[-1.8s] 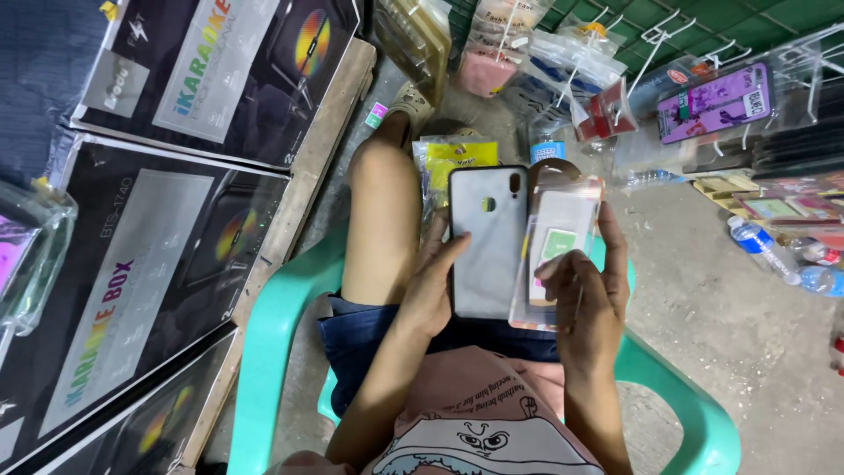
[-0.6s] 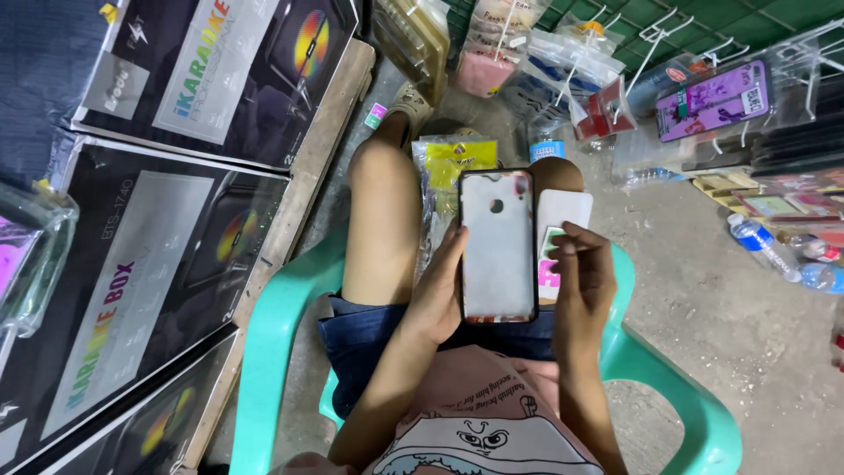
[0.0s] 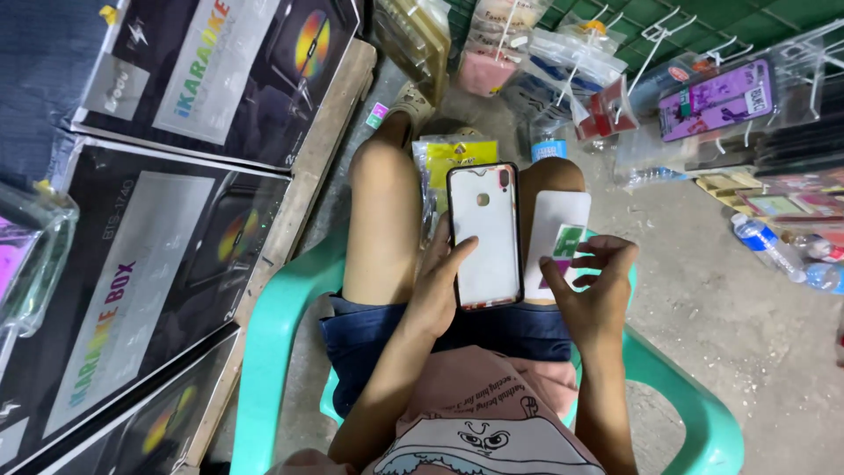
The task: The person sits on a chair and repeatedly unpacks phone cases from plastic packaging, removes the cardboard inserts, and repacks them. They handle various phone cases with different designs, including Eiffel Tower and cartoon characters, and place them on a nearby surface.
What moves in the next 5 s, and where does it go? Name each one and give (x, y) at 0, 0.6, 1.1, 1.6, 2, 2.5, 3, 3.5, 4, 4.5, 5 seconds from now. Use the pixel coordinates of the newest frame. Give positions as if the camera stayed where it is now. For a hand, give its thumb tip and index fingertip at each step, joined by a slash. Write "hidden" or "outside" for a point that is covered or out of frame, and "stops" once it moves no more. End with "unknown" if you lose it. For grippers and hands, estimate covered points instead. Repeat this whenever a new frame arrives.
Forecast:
black-rimmed phone case: (485, 236) (482, 234) (476, 230) (475, 229) (463, 229) (495, 241) (493, 241) (481, 222) (494, 220) (533, 231) (524, 229)
green and pink wipe sachets: (562, 257) (502, 267) (482, 255) (478, 260) (468, 248) hidden hidden hidden hidden hidden hidden
white insert sheet: (557, 240) (557, 240) (553, 230) (543, 225) (508, 235) (493, 239) (491, 240) (481, 220) (498, 217) (537, 228) (528, 226)
yellow-topped plastic bag with blue Y91 labels: (437, 198) (437, 198) (437, 198) (437, 198) (437, 198) (437, 198) (437, 198) (437, 198) (437, 198) (414, 199) (396, 200)
left hand: (476, 247)/(467, 206) (493, 259)/(473, 207) (474, 253)/(462, 206) (474, 259)/(455, 206) (465, 238)/(455, 203) (477, 246)/(476, 213) (465, 237)/(470, 215) (439, 221)/(442, 197) (449, 255)/(413, 222) (424, 228)/(400, 195) (422, 237)/(421, 212)
right hand: (543, 262)/(593, 245) (554, 262)/(599, 229) (576, 263)/(580, 239) (530, 266)/(594, 210) (508, 275)/(553, 209) (503, 276)/(530, 218) (502, 276)/(521, 218) (501, 268)/(504, 241) (518, 255)/(506, 247) (544, 256)/(513, 241) (540, 255)/(502, 247)

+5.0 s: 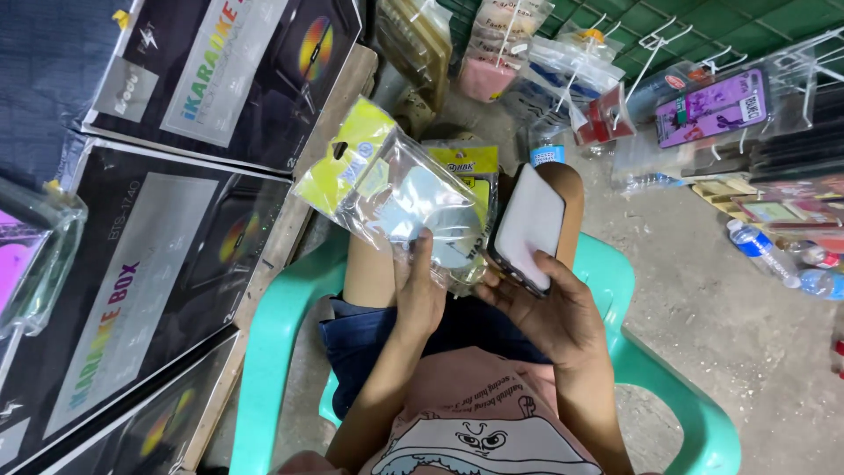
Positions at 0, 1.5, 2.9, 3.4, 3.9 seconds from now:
black-rimmed phone case: (525, 230) (530, 263) (455, 271) (486, 243) (494, 243)
white insert sheet: (529, 227) (530, 263) (455, 271) (487, 242) (496, 242)
yellow-topped plastic bag with blue Y91 labels: (398, 201) (326, 202) (359, 160) (442, 151) (465, 162)
left hand: (424, 238)/(423, 214) (370, 238)/(389, 191) (374, 228)/(439, 180) (454, 249)/(437, 207) (461, 256)/(444, 201)
right hand: (541, 256)/(503, 248) (573, 310)/(558, 255) (488, 310)/(497, 273) (515, 280)/(521, 246) (516, 280)/(530, 246)

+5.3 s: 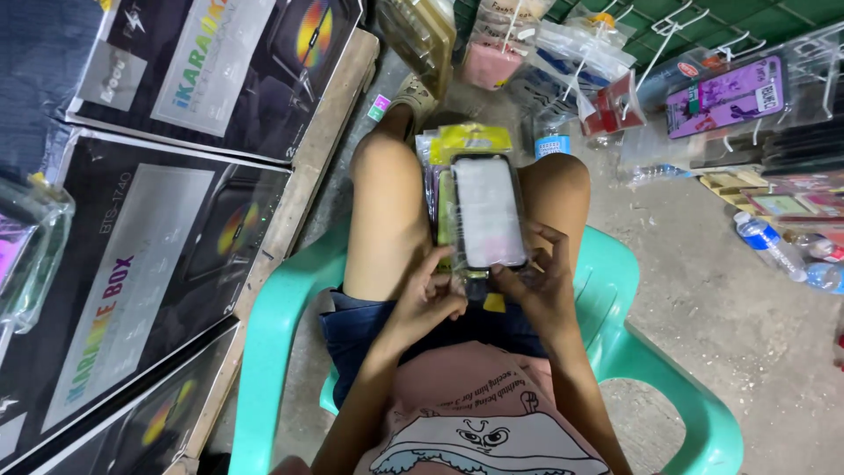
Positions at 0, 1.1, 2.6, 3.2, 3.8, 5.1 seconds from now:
black-rimmed phone case: (488, 214) (465, 200) (476, 198) stops
white insert sheet: (488, 212) (465, 198) (476, 196) stops
yellow-topped plastic bag with blue Y91 labels: (483, 202) (465, 186) (476, 184) stops
left hand: (462, 304)/(457, 249) (440, 283)/(442, 271) (450, 252)/(451, 238) (454, 263)/(465, 250) (451, 266)/(464, 243) (453, 261)/(466, 238)
right hand: (496, 269)/(531, 228) (495, 261)/(497, 238) (484, 250)/(488, 249) (485, 248)/(488, 246) (493, 246)/(495, 239) (492, 265)/(477, 232)

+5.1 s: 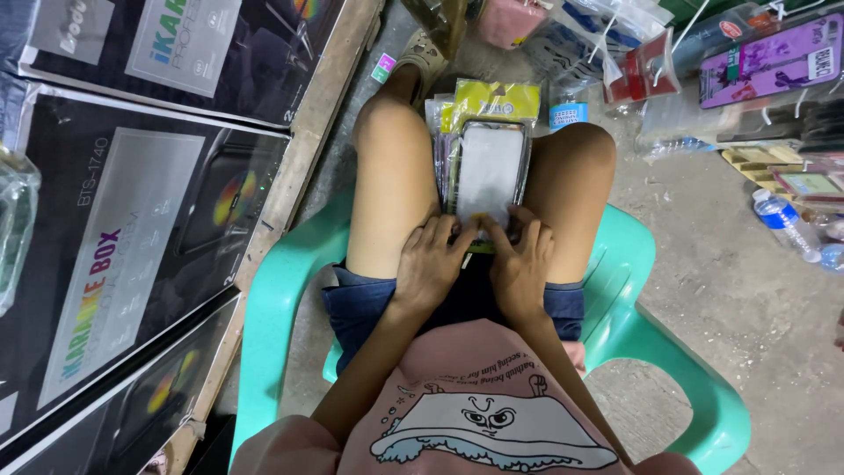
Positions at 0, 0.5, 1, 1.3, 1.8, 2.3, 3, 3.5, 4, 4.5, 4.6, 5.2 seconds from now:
black-rimmed phone case: (489, 179) (487, 179) (487, 179) (488, 179) (489, 178) (491, 178) (508, 202) (576, 253) (512, 193) (470, 175) stops
white insert sheet: (489, 178) (489, 177) (489, 177) (490, 177) (490, 177) (491, 177) (506, 208) hidden hidden hidden hidden hidden
yellow-topped plastic bag with blue Y91 labels: (491, 164) (488, 162) (488, 163) (489, 162) (490, 163) (493, 162) (511, 183) (585, 232) (510, 175) (468, 160) stops
left hand: (459, 246)/(473, 222) (456, 245)/(464, 213) (460, 246)/(463, 217) (455, 246)/(464, 213) (451, 245)/(465, 210) (454, 249)/(464, 219) (486, 274)/(480, 242) (546, 349)/(549, 313) (447, 310)/(450, 285) (427, 307)/(422, 277) (403, 297)/(388, 262) (467, 243)/(444, 200)
right hand: (500, 251)/(486, 216) (500, 250)/(480, 214) (501, 249)/(486, 212) (499, 250)/(479, 211) (502, 250)/(487, 212) (500, 254)/(481, 212) (501, 249)/(529, 225) (550, 337)/(565, 304) (508, 301)/(530, 261) (509, 288)/(512, 257) (518, 271)/(526, 241) (472, 222)/(494, 184)

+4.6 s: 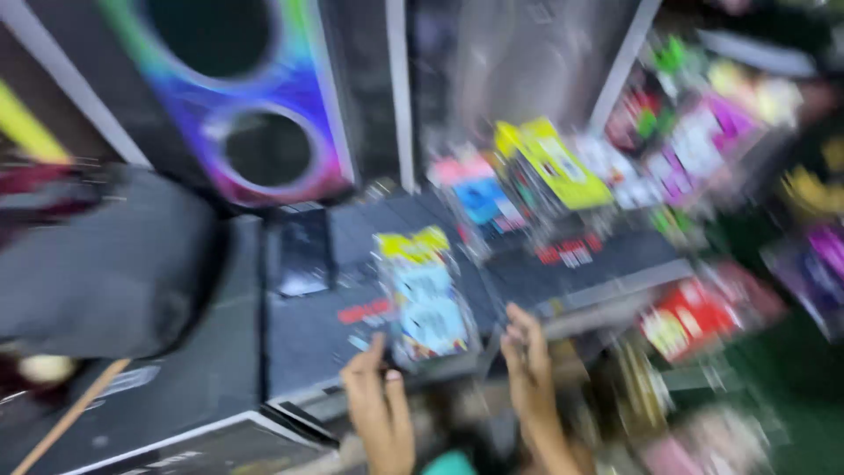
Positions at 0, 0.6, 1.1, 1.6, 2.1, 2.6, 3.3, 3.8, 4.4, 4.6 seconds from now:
yellow-topped clear plastic bag: hidden (454, 253) (448, 237) (452, 204) (457, 201) (453, 208) (461, 210) (446, 205) (431, 201) (425, 199)
lime-edged phone case: hidden (454, 267) (448, 250) (451, 223) (456, 221) (451, 228) (458, 231) (446, 223) (434, 216) (430, 214)
white insert sheet: hidden hidden hidden (451, 224) (456, 221) (451, 229) (458, 232) (446, 224) (434, 218) (430, 217)
round green sticker: hidden hidden hidden (450, 258) (457, 258) (451, 267) (450, 272) (454, 287) (454, 310) hidden
left hand: (391, 374)/(377, 339) (457, 310)/(434, 269) (454, 273)/(444, 241) (424, 222)/(473, 218) (453, 251)/(479, 230) (414, 227)/(472, 228) (421, 224)/(482, 243) (403, 216)/(473, 220) (388, 214)/(465, 207) (389, 217)/(462, 204)
right hand: (506, 339)/(513, 309) (463, 287)/(483, 252) (466, 266)/(460, 255) (460, 290)/(464, 261) (463, 263)/(472, 258) (466, 271)/(470, 267) (464, 281)/(468, 274) (461, 315)/(464, 302) (475, 314)/(460, 301) (464, 299)/(462, 288)

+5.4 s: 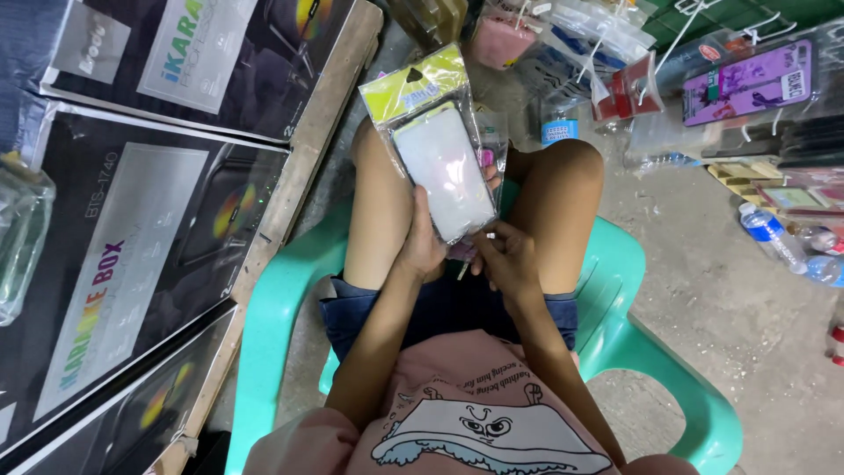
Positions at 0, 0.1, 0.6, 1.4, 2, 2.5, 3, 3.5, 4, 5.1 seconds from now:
yellow-topped clear plastic bag: (434, 148) (427, 150) (395, 143) (463, 177) (504, 188) stops
lime-edged phone case: (443, 172) (438, 173) (482, 235) (516, 195) (437, 210) (454, 217) (459, 220) (450, 227) (451, 224) (455, 221)
white insert sheet: (443, 174) (438, 175) (483, 237) (516, 195) (438, 209) (454, 217) (461, 215) (583, 223) (571, 231) (568, 236)
green and pink wipe sachets: hidden hidden hidden hidden hidden hidden hidden (461, 219) (462, 217) (456, 247)
left hand: (409, 186)/(476, 162) (405, 181)/(473, 162) (372, 153)/(409, 122) (450, 211)/(441, 174) (377, 185)/(462, 178) (409, 177)/(467, 178) (424, 184)/(468, 186) (413, 184)/(483, 197) (411, 187)/(480, 196) (415, 185)/(467, 183)
right hand: (474, 235)/(470, 240) (472, 237)/(469, 242) (525, 280)/(529, 253) (531, 268)/(524, 243) (450, 265)/(495, 218) (453, 285)/(431, 232) (451, 271)/(433, 223) (547, 275)/(548, 247) (519, 263)/(538, 219) (439, 253)/(475, 215)

